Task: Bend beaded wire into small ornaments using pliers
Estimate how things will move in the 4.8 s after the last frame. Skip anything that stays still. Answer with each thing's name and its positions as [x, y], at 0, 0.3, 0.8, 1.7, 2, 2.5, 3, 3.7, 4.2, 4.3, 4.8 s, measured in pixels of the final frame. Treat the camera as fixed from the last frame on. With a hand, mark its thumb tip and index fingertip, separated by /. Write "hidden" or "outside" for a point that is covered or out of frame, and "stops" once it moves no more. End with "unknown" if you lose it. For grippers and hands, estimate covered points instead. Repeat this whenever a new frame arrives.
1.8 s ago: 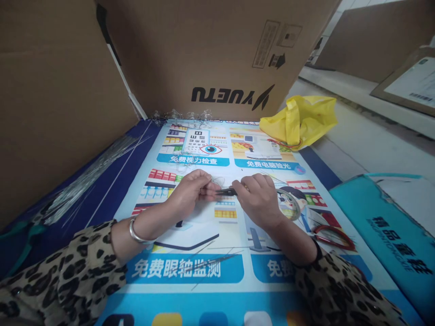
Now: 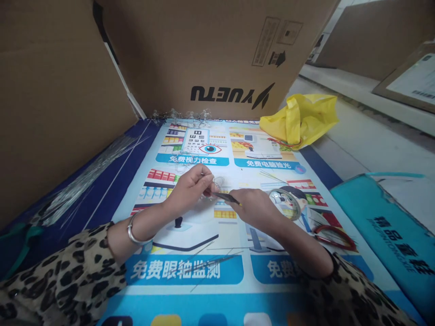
needle-nose pliers: [230, 198] [232, 196] [224, 195] [218, 198] [218, 198] [222, 196] [229, 203] [233, 192] [232, 190] [233, 187] [236, 183]
left hand: [214, 177]/[213, 182] [217, 178]/[214, 182] [212, 178]/[207, 181] [215, 184]/[210, 187] [215, 184]/[210, 187] [216, 180]/[211, 186] [219, 190]/[223, 196] [211, 176]/[212, 180] [216, 182]/[219, 186] [211, 177]/[215, 178] [210, 183]/[214, 182]
right hand: [231, 201]/[233, 204] [232, 199]/[234, 203] [235, 190]/[233, 191] [227, 193]/[226, 188] [228, 193]/[225, 189] [233, 196]/[230, 199] [227, 207]/[229, 210] [232, 195]/[236, 198] [231, 193]/[235, 196] [234, 190]/[237, 193] [247, 186]/[244, 187]

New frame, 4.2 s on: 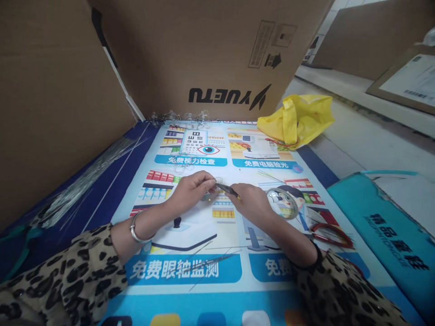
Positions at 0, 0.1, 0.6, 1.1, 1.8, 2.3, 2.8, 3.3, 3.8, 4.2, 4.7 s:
needle-nose pliers: [230, 190] [232, 187] [234, 183] [232, 185] [233, 185] [233, 186] [233, 184] [235, 184] [239, 183] [230, 186] [232, 183]
left hand: [214, 182]/[216, 185] [209, 177]/[213, 179] [208, 183]/[213, 182] [208, 185]/[209, 185] [215, 190]/[217, 190] [216, 190]/[216, 194] [214, 184]/[211, 189] [211, 180]/[209, 186] [208, 178]/[206, 181] [208, 177]/[207, 181] [212, 180]/[211, 185]
right hand: [229, 193]/[233, 195] [232, 190]/[235, 193] [245, 185]/[242, 186] [236, 187]/[237, 188] [234, 187]/[234, 189] [233, 188]/[233, 189] [237, 187]/[237, 188] [234, 186]/[235, 187] [233, 184]/[231, 175] [225, 191]/[230, 188] [228, 187]/[232, 187]

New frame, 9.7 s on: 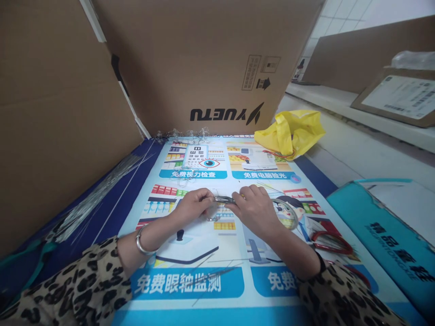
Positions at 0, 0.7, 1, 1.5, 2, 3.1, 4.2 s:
left hand: [213, 200]/[211, 205] [212, 201]/[211, 206] [213, 200]/[211, 205] [215, 201]/[211, 206] [216, 203]/[212, 209] [216, 206]/[213, 211] [213, 210]/[214, 213]

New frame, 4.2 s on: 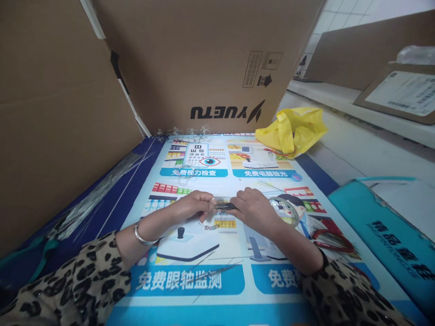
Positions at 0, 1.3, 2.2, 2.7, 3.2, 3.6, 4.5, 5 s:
beaded silver wire ornament: [213, 213] [213, 218] [214, 212] [214, 214] [214, 217] [213, 218] [212, 222] [212, 223]
left hand: [214, 208]/[215, 211] [215, 215]/[215, 220] [217, 207]/[217, 212] [216, 211]/[215, 215] [217, 212]/[213, 217] [215, 211]/[214, 217] [214, 216]/[214, 221] [214, 217]/[213, 221]
right hand: [228, 211]/[236, 207] [229, 214]/[238, 211] [227, 211]/[236, 210] [228, 216]/[237, 213] [235, 212]/[238, 211] [238, 211]/[239, 212] [235, 214]/[237, 214] [233, 216]/[236, 215]

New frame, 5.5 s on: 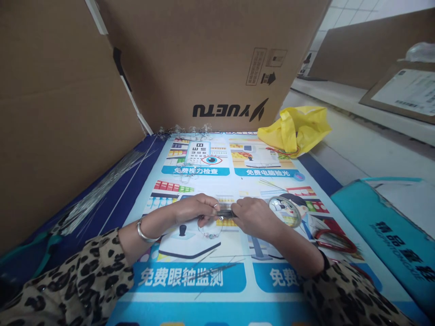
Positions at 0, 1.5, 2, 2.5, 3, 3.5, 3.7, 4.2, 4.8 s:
needle-nose pliers: [230, 214] [233, 208] [235, 206] [235, 205] [234, 206] [233, 209] stops
beaded silver wire ornament: [213, 221] [218, 212] [220, 211] [219, 213] [218, 214] [216, 218] stops
left hand: [217, 215]/[215, 220] [219, 209]/[219, 214] [220, 206]/[219, 211] [221, 206]/[219, 212] [223, 208]/[217, 212] [226, 214]/[222, 211] [226, 215]/[222, 212] [224, 217]/[219, 212] [224, 215]/[219, 210]
right hand: [234, 216]/[237, 214] [233, 212]/[238, 212] [231, 209]/[239, 211] [231, 207]/[240, 211] [231, 209]/[238, 210] [233, 212]/[236, 211] [232, 212]/[227, 200] [231, 214]/[225, 205] [230, 213]/[226, 207]

